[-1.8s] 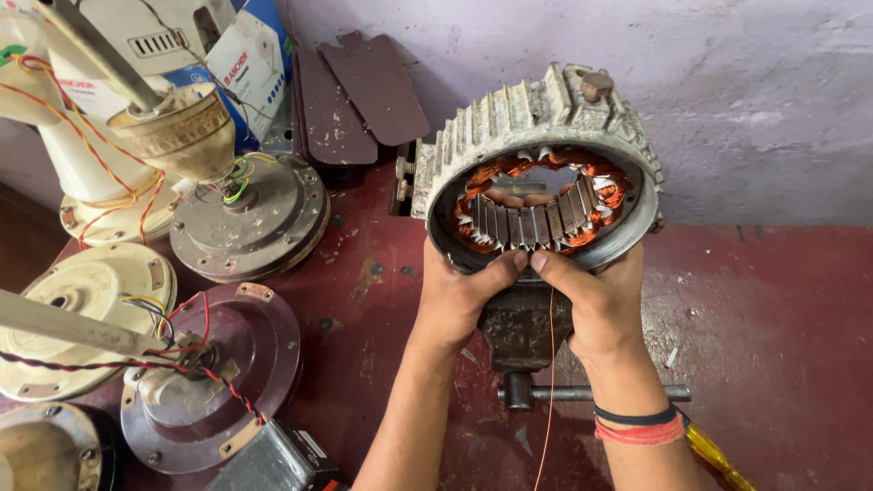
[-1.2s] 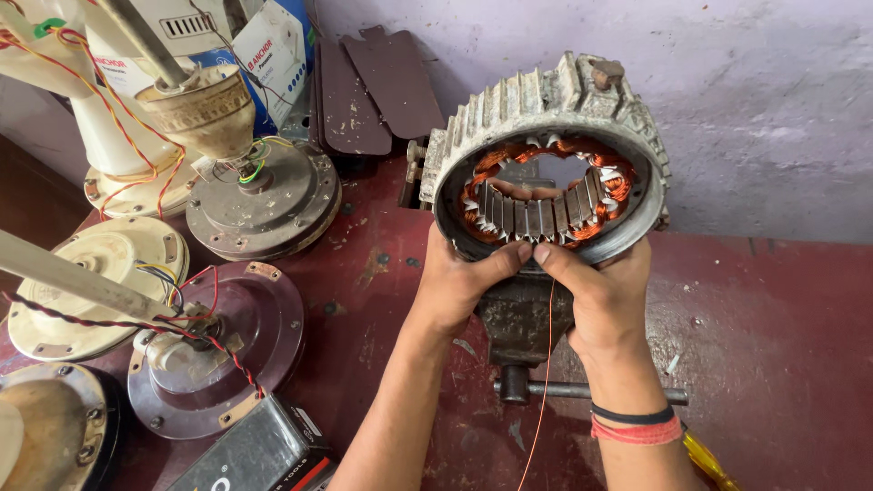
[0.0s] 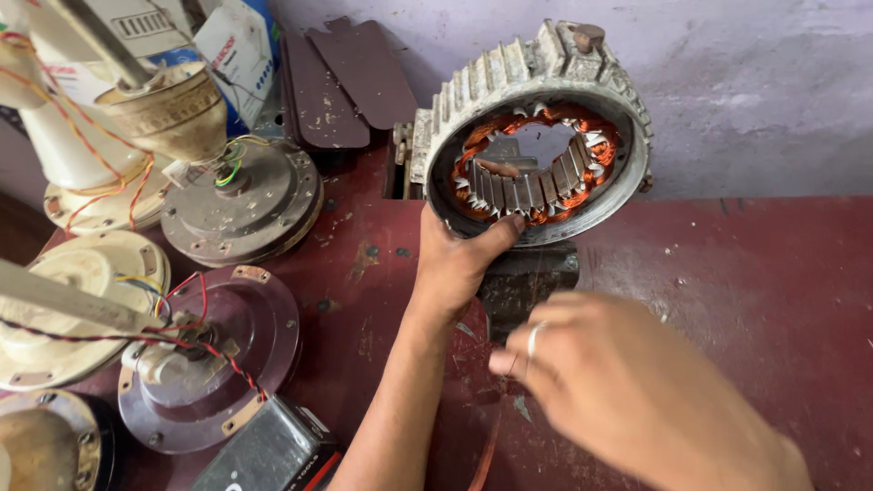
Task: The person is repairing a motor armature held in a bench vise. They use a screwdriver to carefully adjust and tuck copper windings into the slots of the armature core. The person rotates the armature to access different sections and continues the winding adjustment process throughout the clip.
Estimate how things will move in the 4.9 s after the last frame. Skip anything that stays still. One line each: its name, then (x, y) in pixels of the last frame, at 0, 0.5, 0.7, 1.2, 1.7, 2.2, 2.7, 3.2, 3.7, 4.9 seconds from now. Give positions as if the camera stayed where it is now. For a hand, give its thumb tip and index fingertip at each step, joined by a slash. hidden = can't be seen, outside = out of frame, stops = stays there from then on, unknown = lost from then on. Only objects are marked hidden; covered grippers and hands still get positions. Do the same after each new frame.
loose strand of copper wire: (494, 423) (471, 368) (468, 380) (442, 429) (497, 355) (623, 239) (620, 274) (583, 354) (578, 369) (531, 379)
left hand: (522, 225)/(506, 178) (527, 226)/(514, 182) (519, 222)/(506, 179) (545, 225)/(507, 178) (546, 234)/(512, 180) (477, 215)/(489, 170) (506, 236)/(491, 176) (516, 209)/(505, 180) (515, 207)/(499, 168) (520, 219)/(489, 160)
right hand: (513, 382)/(531, 376) outside/(451, 458) (533, 363)/(493, 298) (510, 347)/(506, 328) (528, 393)/(518, 374) (583, 235)/(598, 183) (602, 231)/(615, 197) (583, 251)/(598, 198) (566, 254)/(569, 212) (573, 285)/(571, 256)

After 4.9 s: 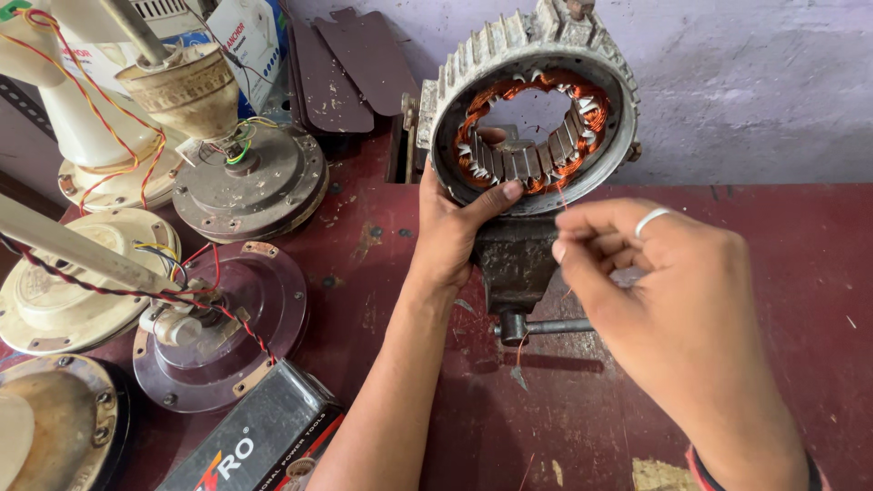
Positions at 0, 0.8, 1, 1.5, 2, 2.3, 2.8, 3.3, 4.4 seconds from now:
loose strand of copper wire: (525, 334) (510, 203) (511, 203) (480, 296) (510, 304) (509, 298) (497, 312) (478, 324) (474, 323)
left hand: (518, 188)/(489, 134) (408, 131)/(500, 133) (410, 133)/(491, 126) (413, 147)/(482, 134) (413, 139)/(490, 131) (449, 169)/(481, 119) (520, 212)/(488, 125) stops
right hand: (566, 246)/(565, 219) (552, 216)/(536, 180) (544, 231)/(539, 178) (532, 266)/(516, 224) (536, 265)/(538, 248) (538, 259)/(542, 236) (526, 272)/(530, 241) (523, 266)/(530, 239) (536, 287)/(559, 291)

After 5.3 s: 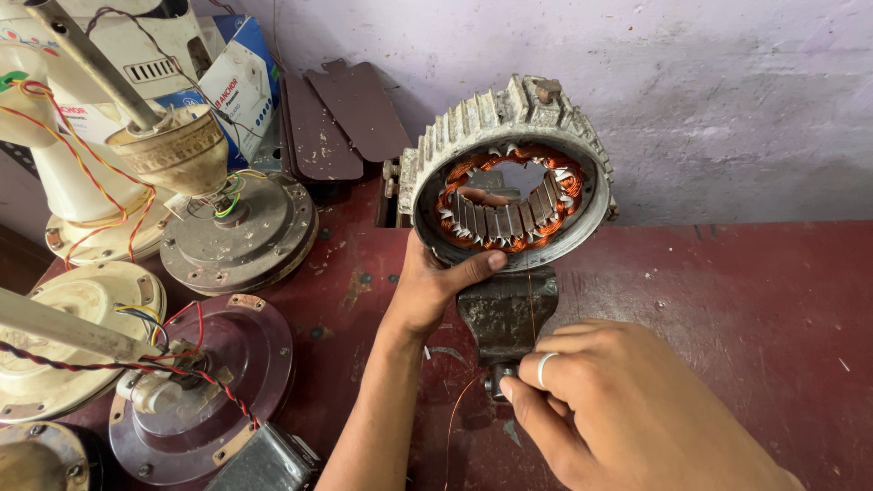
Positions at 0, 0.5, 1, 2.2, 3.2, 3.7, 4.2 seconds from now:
loose strand of copper wire: (464, 391) (461, 413) (482, 380) (476, 367) (494, 371) (486, 375) (497, 373)
left hand: (507, 261)/(486, 199) (510, 259)/(493, 208) (509, 264)/(493, 213) (509, 254)/(475, 185) (498, 254)/(487, 203) stops
right hand: (513, 399)/(558, 416) (491, 434)/(526, 442) outside/(470, 481) (516, 253)/(522, 187) (507, 254)/(518, 190) (510, 250)/(521, 193) (507, 257)/(515, 203)

